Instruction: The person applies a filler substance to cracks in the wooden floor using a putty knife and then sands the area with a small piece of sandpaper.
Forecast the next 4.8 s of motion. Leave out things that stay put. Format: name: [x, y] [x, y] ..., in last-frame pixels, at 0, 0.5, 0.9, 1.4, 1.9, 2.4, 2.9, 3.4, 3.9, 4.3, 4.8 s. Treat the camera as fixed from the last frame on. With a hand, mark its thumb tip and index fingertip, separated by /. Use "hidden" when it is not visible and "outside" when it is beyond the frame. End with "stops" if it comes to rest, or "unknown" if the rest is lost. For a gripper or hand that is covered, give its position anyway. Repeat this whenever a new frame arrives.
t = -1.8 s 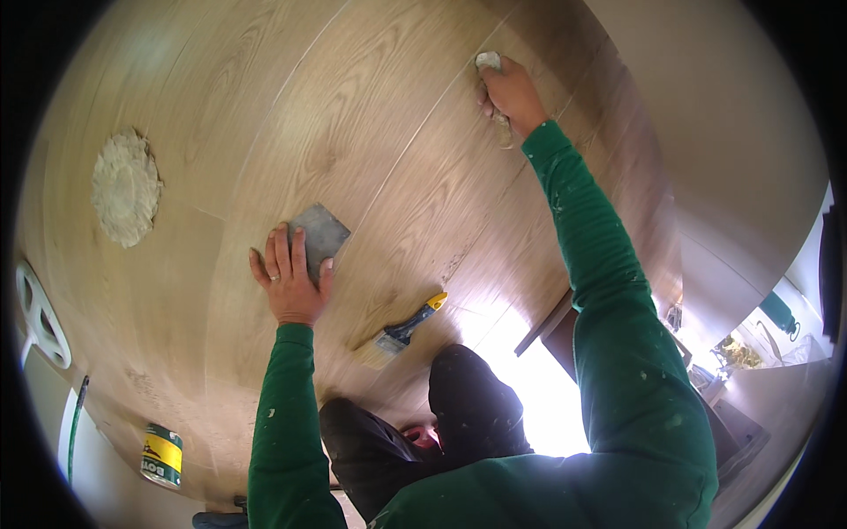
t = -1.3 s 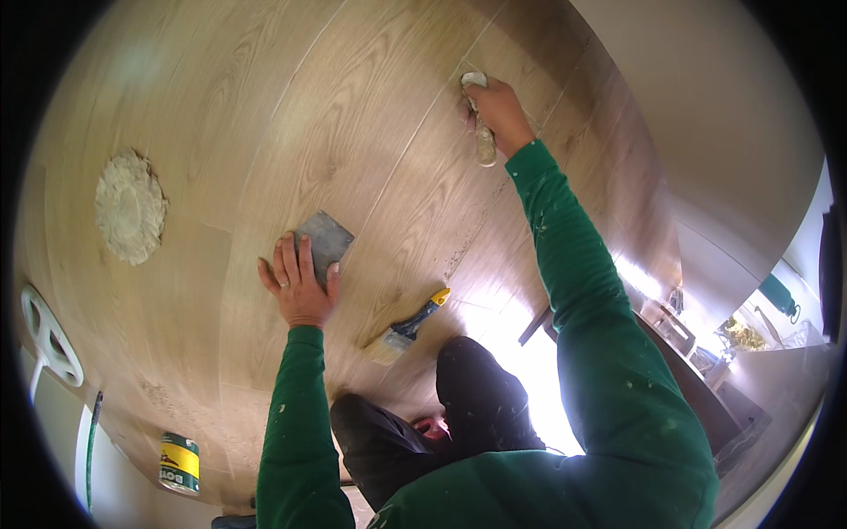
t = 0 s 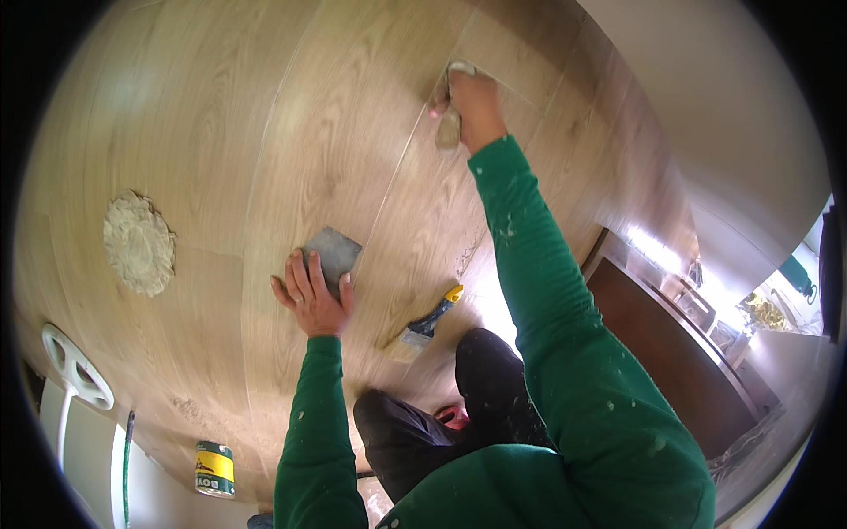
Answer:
small putty knife: [451, 110] [455, 108] [456, 114] [454, 117] [450, 109] [452, 107] [451, 100] [458, 92] [475, 109] [454, 93] [488, 50]
right hand: [451, 72]/[441, 81] [453, 80]/[444, 79] [453, 82]/[444, 83] [453, 78]/[445, 81] [452, 76]/[443, 78] [449, 70]/[441, 80] [452, 72]/[441, 77] [458, 67]/[447, 75] [469, 76]/[465, 78] [440, 114]/[441, 86] [470, 31]/[472, 38]

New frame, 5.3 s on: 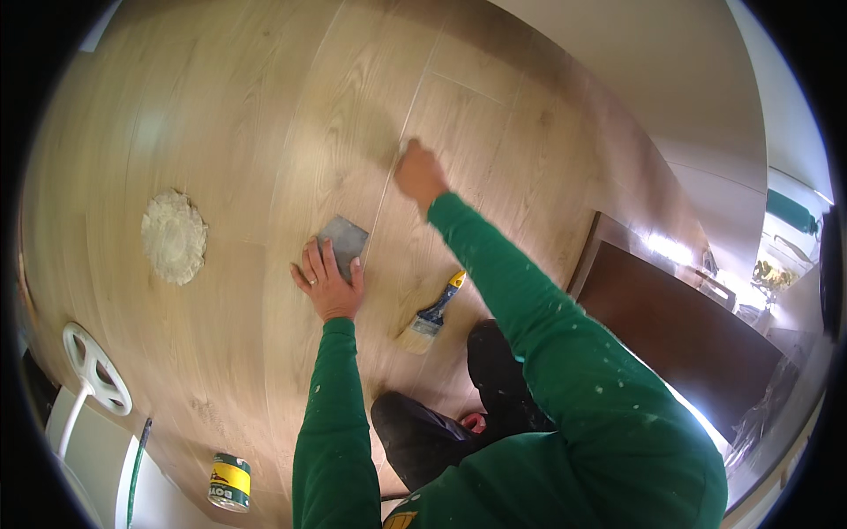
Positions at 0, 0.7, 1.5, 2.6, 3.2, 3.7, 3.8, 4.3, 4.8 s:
small putty knife: [408, 169] [527, 225] [535, 248] stops
gray square metal scraper: [341, 243] [347, 245] [332, 253] [287, 177] [293, 169] [290, 172] [290, 173] [286, 183] [286, 184]
paintbrush with blue and yellow handle: [431, 315] [431, 315] [437, 331] outside [496, 22] [538, 14] [548, 20] [555, 61] [550, 100]
left hand: [356, 258]/[328, 238] [355, 254]/[319, 232] [339, 243]/[309, 232] [288, 173]/[251, 171] [295, 176]/[258, 173] [291, 177]/[254, 175] [291, 178]/[254, 176] [291, 184]/[255, 181] [284, 189]/[248, 188]
right hand: [409, 154]/[413, 143] [520, 230]/[521, 209] [456, 315]/[449, 311] outside [520, 70]/[512, 48] [549, 41]/[548, 19] [557, 47]/[559, 26] [578, 70]/[571, 52] [579, 114]/[569, 92]

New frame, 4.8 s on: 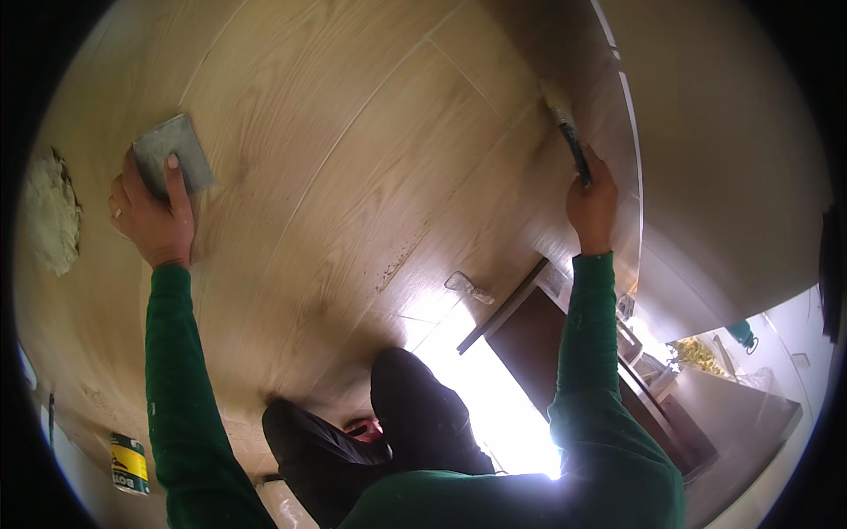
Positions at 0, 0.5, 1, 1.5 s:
gray square metal scraper: [172, 156] [166, 150] [148, 156] [179, 258]
paintbrush with blue and yellow handle: [568, 132] [536, 165] [467, 181] [469, 227]
left hand: [174, 155]/[132, 145] [168, 154]/[124, 145] [155, 154]/[113, 148] [188, 258]/[150, 247]
right hand: [589, 160]/[590, 131] [556, 201]/[562, 168] [509, 198]/[507, 159] [511, 248]/[505, 212]

